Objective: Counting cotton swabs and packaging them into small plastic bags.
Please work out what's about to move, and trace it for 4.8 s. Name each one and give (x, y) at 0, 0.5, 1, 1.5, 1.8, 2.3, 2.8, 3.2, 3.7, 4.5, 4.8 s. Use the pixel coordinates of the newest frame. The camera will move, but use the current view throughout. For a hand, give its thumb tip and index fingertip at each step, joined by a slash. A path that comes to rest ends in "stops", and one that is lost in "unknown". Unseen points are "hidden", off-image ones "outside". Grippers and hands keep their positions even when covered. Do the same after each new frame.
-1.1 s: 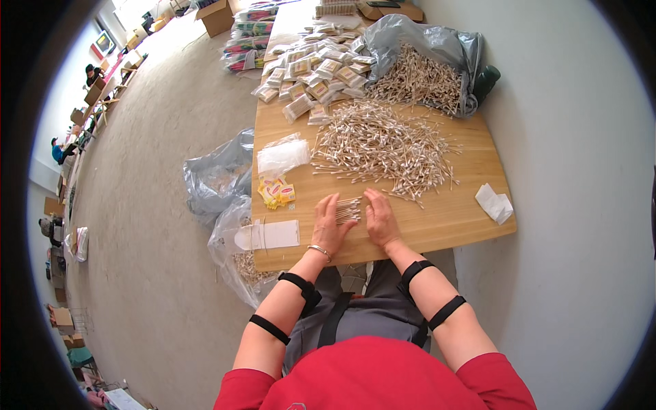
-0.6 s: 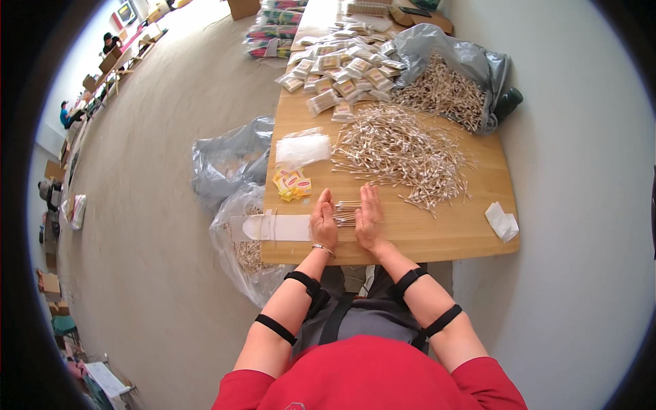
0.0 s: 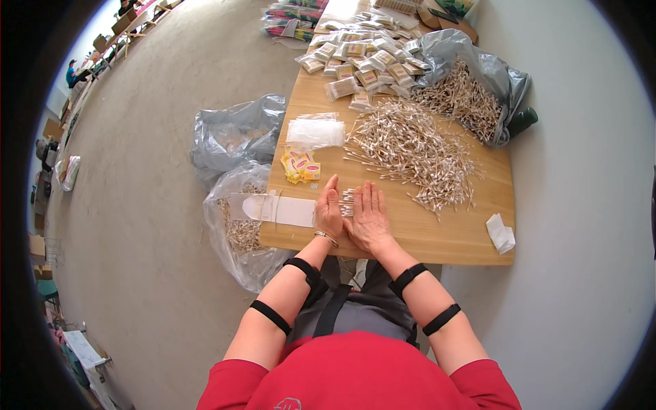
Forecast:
right hand: (341, 221)/(360, 188) (352, 213)/(358, 189) (356, 211)/(358, 195) (368, 202)/(370, 189) (362, 208)/(362, 199) (364, 201)/(371, 185) (336, 230)/(359, 196) (342, 227)/(357, 195) (373, 197)/(377, 182) (368, 205)/(370, 188) (344, 233)/(360, 200)

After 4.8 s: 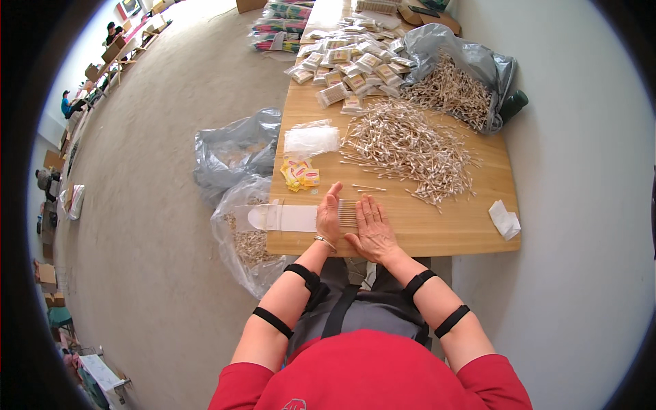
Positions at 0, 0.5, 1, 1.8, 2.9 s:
left hand: (327, 194)/(337, 183) (343, 232)/(342, 212) (350, 251)/(346, 225) (356, 245)/(345, 215) (355, 236)/(344, 208)

